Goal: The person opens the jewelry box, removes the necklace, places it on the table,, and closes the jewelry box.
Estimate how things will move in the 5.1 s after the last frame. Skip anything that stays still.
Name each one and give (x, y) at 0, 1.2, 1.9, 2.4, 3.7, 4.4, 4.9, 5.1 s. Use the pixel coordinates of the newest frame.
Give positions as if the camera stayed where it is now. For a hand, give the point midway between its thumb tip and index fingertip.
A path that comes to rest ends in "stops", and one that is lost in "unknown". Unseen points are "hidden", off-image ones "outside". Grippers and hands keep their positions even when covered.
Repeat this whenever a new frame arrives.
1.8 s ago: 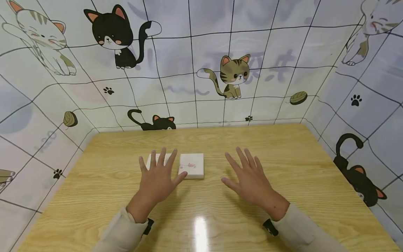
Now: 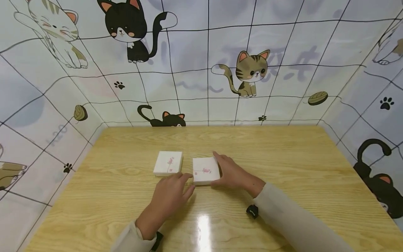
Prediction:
white jewelry box lid with pink print: (206, 169) (224, 194) (227, 190) (226, 193) (225, 196) (225, 195) (225, 192) (219, 185)
white jewelry box base: (207, 181) (225, 208) (229, 203) (228, 205) (227, 209) (229, 207) (231, 204) (228, 199)
left hand: (196, 182) (224, 196) (228, 191) (228, 192) (227, 195) (228, 195) (228, 191) (222, 184)
right hand: (214, 168) (233, 194) (233, 187) (230, 189) (230, 191) (230, 193) stops

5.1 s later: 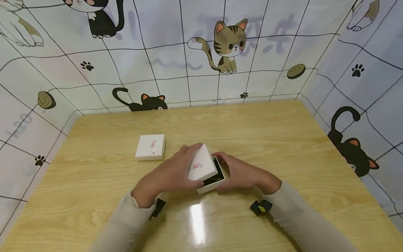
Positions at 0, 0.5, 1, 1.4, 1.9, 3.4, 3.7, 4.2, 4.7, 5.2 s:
white jewelry box lid with pink print: (201, 165) (184, 169) (186, 177) (191, 182) (189, 178) (180, 177) (179, 177) (178, 178) (163, 177) (163, 177)
black foam insert: (213, 175) (212, 176) (213, 180) (214, 176) (212, 179) (210, 178) (209, 178) (209, 180) (212, 182) (211, 184)
silver pendant necklace: hidden (209, 176) (210, 180) (211, 178) (210, 180) (207, 180) (206, 180) (207, 182) (213, 181) (212, 184)
left hand: (205, 164) (188, 168) (191, 178) (195, 182) (193, 177) (186, 174) (182, 173) (181, 169) (211, 177) (209, 181)
right hand: (216, 172) (218, 174) (220, 175) (221, 171) (212, 177) (215, 179) (214, 178) (215, 180) (216, 181) (216, 184)

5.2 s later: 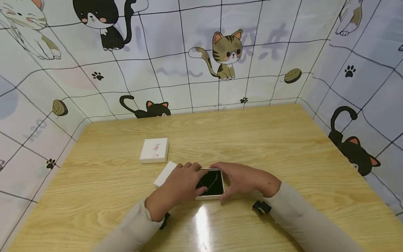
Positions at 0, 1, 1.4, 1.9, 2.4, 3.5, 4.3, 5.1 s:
silver pendant necklace: (212, 183) (209, 185) (209, 186) (208, 187) stops

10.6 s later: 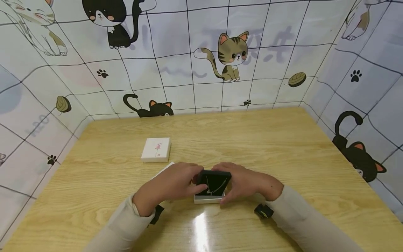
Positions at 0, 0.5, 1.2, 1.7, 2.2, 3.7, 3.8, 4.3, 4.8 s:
black foam insert: (213, 182) (210, 176) (202, 167) (201, 170) (204, 173) (205, 178) stops
silver pendant necklace: (213, 188) (209, 183) (206, 169) (206, 173) (208, 176) hidden hidden hidden hidden
left hand: (205, 187) (202, 180) (198, 171) (200, 173) (202, 177) (203, 181) stops
right hand: (216, 189) (215, 189) (219, 168) (210, 169) (211, 171) (216, 171) (216, 172) stops

